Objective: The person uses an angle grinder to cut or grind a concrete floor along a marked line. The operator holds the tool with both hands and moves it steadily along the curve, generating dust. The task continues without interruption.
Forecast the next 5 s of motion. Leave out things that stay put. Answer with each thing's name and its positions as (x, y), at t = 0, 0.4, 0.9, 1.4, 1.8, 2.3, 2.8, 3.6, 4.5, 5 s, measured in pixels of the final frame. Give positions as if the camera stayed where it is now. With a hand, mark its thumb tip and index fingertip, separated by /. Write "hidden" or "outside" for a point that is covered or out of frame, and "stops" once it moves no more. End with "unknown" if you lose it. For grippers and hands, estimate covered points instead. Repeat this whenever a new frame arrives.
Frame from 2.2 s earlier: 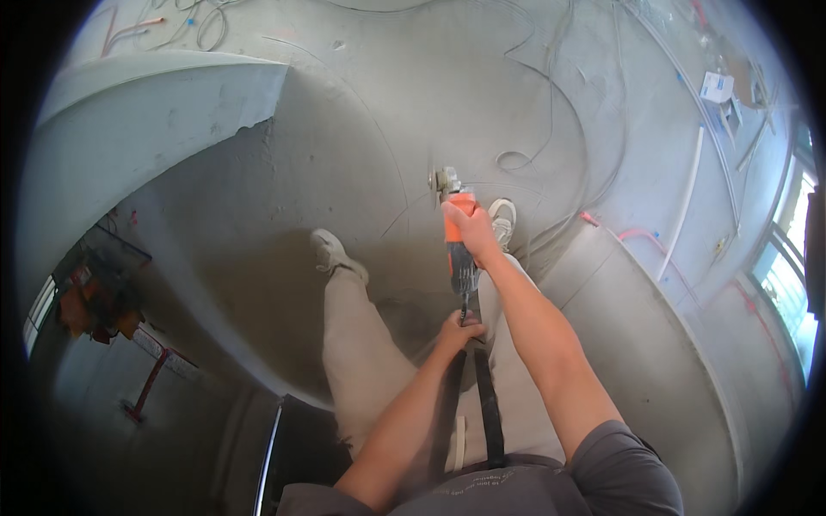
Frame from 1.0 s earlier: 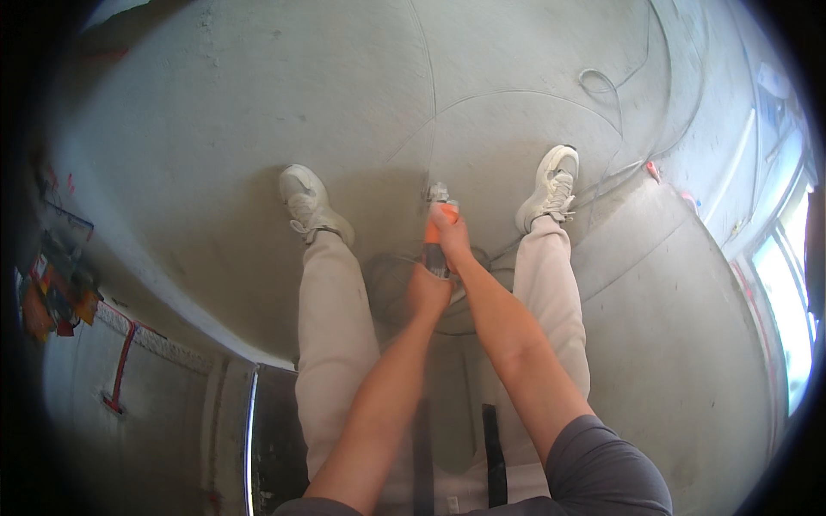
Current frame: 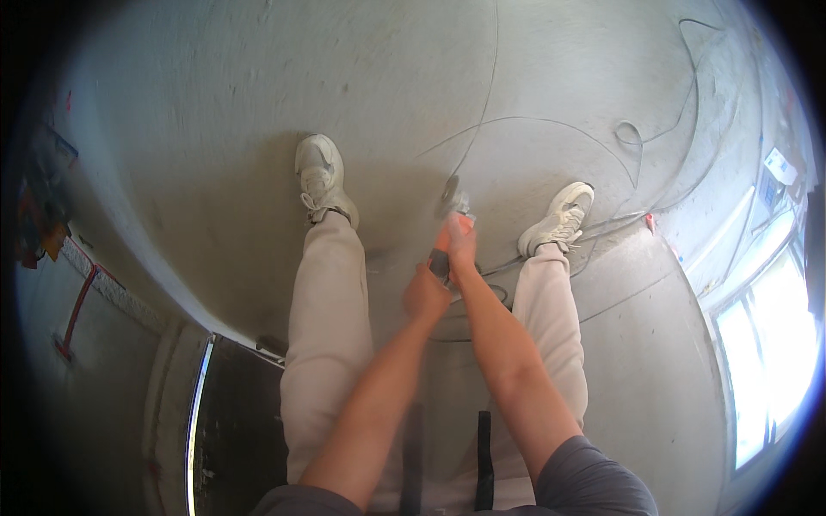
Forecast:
orange and black angle grinder: (449, 230) (452, 225) (450, 228) (457, 215) (464, 209) (459, 216) (453, 222) (480, 186) (464, 209) (479, 192)
left hand: (445, 279)/(424, 269) (445, 275)/(429, 264) (446, 279)/(428, 272) (449, 270)/(434, 259) (456, 266)/(440, 255) (451, 272)/(437, 261) (447, 278)/(433, 263) (474, 247)/(459, 235) (461, 267)/(446, 256) (474, 250)/(459, 242)
right hand: (450, 213)/(452, 218) (455, 210)/(451, 214) (455, 214)/(456, 216) (461, 197)/(471, 201) (465, 193)/(477, 200) (461, 199)/(474, 204) (456, 204)/(471, 209) (481, 166)/(498, 172) (467, 191)/(479, 195) (481, 172)/(491, 177)

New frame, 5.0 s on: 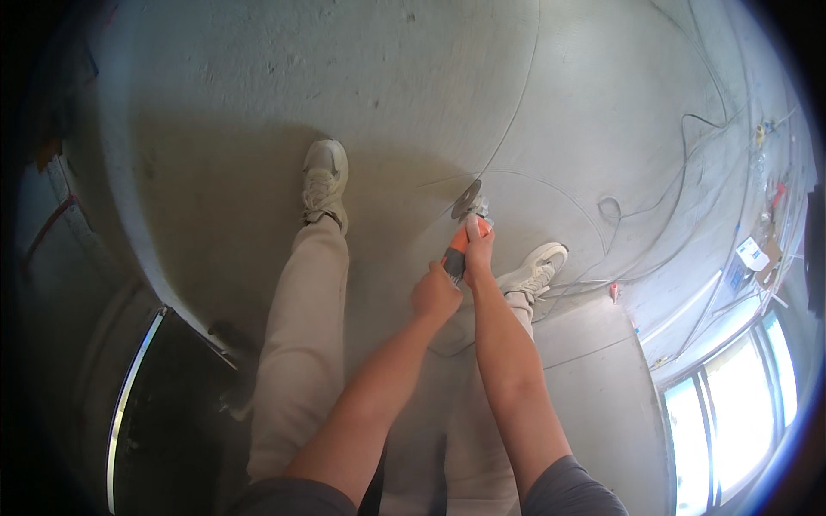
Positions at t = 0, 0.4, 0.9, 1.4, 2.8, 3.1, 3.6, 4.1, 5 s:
orange and black angle grinder: (465, 233) (470, 232) (492, 205) (495, 207) (469, 233) (480, 224) (483, 218) (469, 235) (490, 212)
left hand: (449, 285)/(437, 275) (457, 286)/(445, 272) (477, 259)/(466, 247) (482, 261)/(471, 250) (457, 284)/(444, 271) (468, 275)/(457, 263) (473, 271)/(460, 258) (457, 287)/(444, 272) (481, 268)/(468, 254)
right hand: (471, 216)/(477, 223) (475, 213)/(485, 220) (499, 187)/(507, 193) (500, 186)/(505, 193) (472, 215)/(475, 217) (483, 207)/(490, 212) (488, 197)/(493, 205) (474, 217)/(482, 225) (495, 193)/(500, 200)

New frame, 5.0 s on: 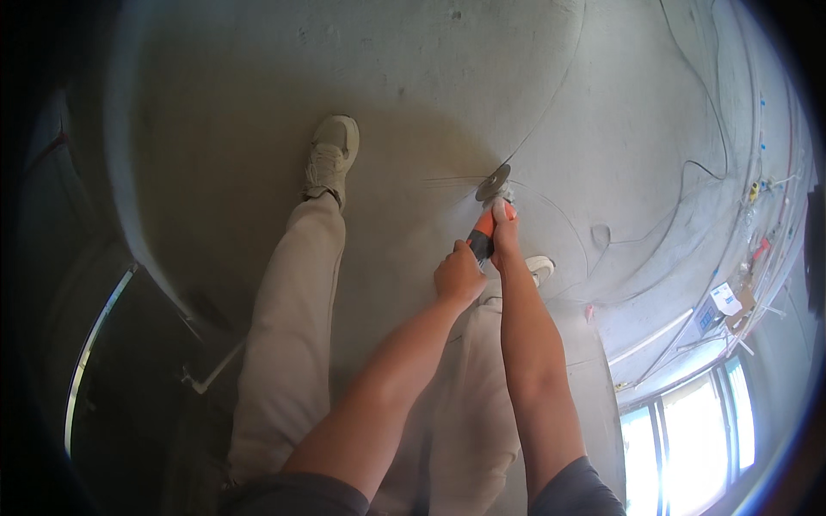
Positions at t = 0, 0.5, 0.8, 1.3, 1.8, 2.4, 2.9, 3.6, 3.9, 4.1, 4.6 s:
orange and black angle grinder: (488, 217) (458, 238) (489, 216) (500, 213) (503, 207) (517, 199) (505, 207) (443, 248) (436, 251) (461, 236) (446, 249)
left hand: (472, 270)/(461, 254) (439, 284)/(429, 268) (471, 268)/(461, 253) (485, 263)/(474, 249) (490, 258)/(480, 245) (505, 251)/(493, 237) (489, 257)/(478, 243) (426, 295)/(415, 269) (420, 293)/(410, 272) (444, 283)/(434, 266) (430, 291)/(420, 272)
right hand: (496, 199)/(497, 207) (468, 220)/(467, 225) (497, 198)/(500, 207) (506, 191)/(504, 197) (509, 189)/(509, 194) (523, 177)/(516, 183) (510, 187)/(510, 194) (448, 236)/(443, 238) (443, 237)/(440, 236) (470, 221)/(467, 225) (448, 234)/(451, 237)

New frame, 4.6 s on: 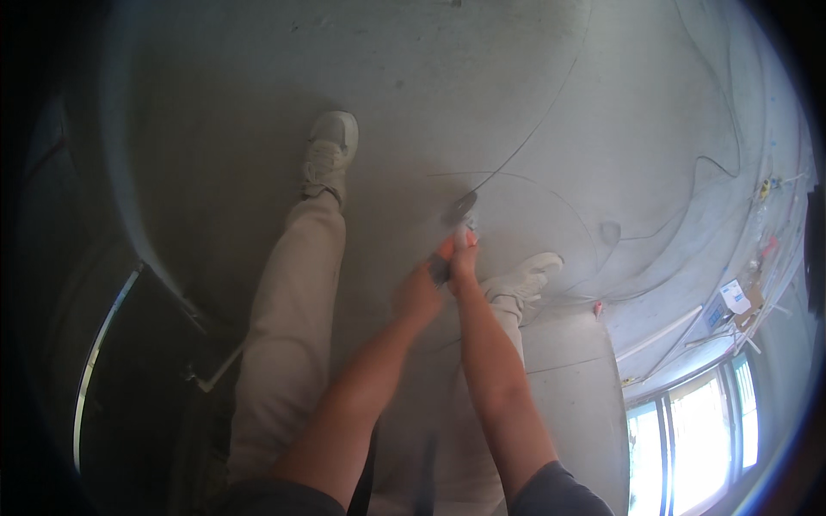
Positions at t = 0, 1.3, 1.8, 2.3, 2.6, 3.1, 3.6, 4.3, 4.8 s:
orange and black angle grinder: (452, 244) (526, 187) (529, 185) (539, 178) (538, 176) (541, 173) (548, 165) (553, 156) (556, 156)
left hand: (435, 288)/(424, 268) (514, 242)/(502, 229) (517, 239)/(505, 225) (525, 234)/(513, 220) (525, 234)/(514, 219) (529, 231)/(518, 217) (536, 223)/(525, 210) (544, 213)/(531, 201) (549, 212)/(536, 200)
right hand: (454, 228)/(457, 231) (528, 168)/(532, 175) (537, 166)/(530, 171) (543, 157)/(535, 162) (543, 157)/(536, 163) (544, 153)/(538, 158) (552, 144)/(547, 154) (556, 134)/(548, 141) (557, 134)/(555, 140)

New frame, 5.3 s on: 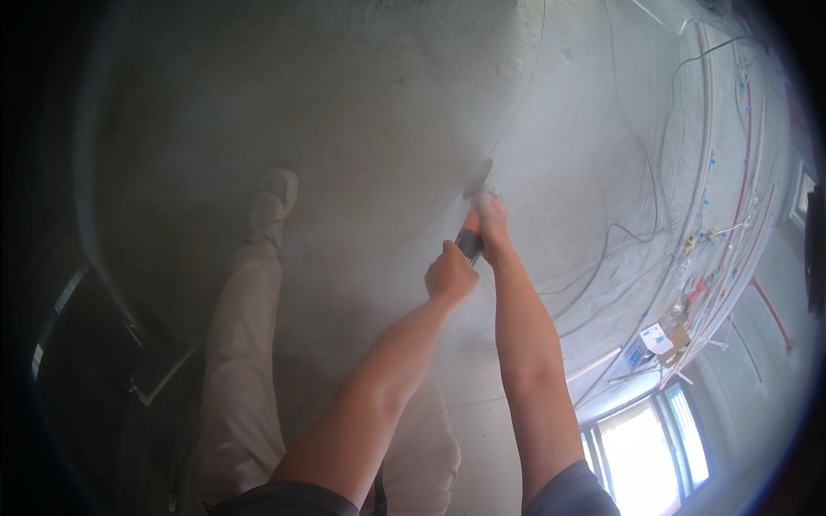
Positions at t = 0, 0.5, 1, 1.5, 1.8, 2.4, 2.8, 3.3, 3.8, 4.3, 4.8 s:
orange and black angle grinder: (476, 215) (477, 211) (456, 233) (461, 228) (445, 242) (453, 232) (443, 240) (422, 257) (371, 285) (369, 299) (365, 296)
left hand: (463, 269)/(451, 256) (466, 265)/(454, 251) (439, 286)/(429, 272) (448, 279)/(437, 264) (428, 293)/(418, 279) (437, 283)/(426, 269) (428, 290)/(417, 274) (405, 306)/(393, 290) (357, 331)/(347, 317) (353, 341)/(341, 328) (349, 338)/(335, 325)
right hand: (481, 196)/(477, 199) (485, 190)/(478, 198) (462, 216)/(455, 227) (470, 208)/(461, 212) (452, 223)/(446, 225) (460, 216)/(455, 218) (447, 222)/(448, 224) (428, 242)/(430, 244) (378, 278)/(377, 274) (378, 287)/(381, 288) (372, 285)/(374, 285)

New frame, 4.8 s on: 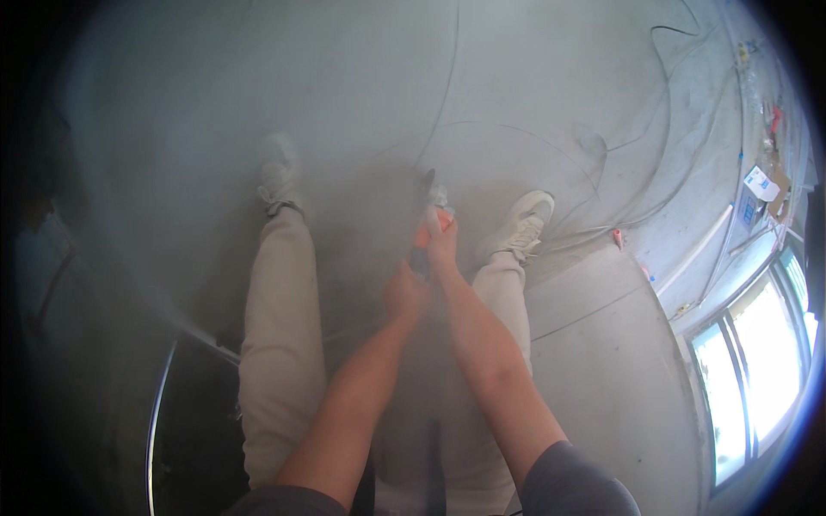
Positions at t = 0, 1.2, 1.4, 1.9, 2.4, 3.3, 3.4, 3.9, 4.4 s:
orange and black angle grinder: (427, 226) (419, 229) (420, 228) (416, 232) (422, 226) (440, 206) (441, 205) (447, 197) (450, 192)
left hand: (425, 279)/(407, 270) (420, 282)/(399, 269) (420, 286)/(398, 267) (418, 291)/(395, 270) (422, 282)/(402, 267) (439, 264)/(420, 248) (440, 263)/(420, 247) (445, 256)/(427, 241) (449, 251)/(429, 235)
right hand: (429, 210)/(436, 212) (424, 213)/(434, 215) (424, 212)/(435, 217) (420, 214)/(436, 219) (425, 211)/(444, 214) (443, 187)/(461, 194) (444, 186)/(463, 193) (448, 178)/(467, 185) (452, 171)/(473, 180)

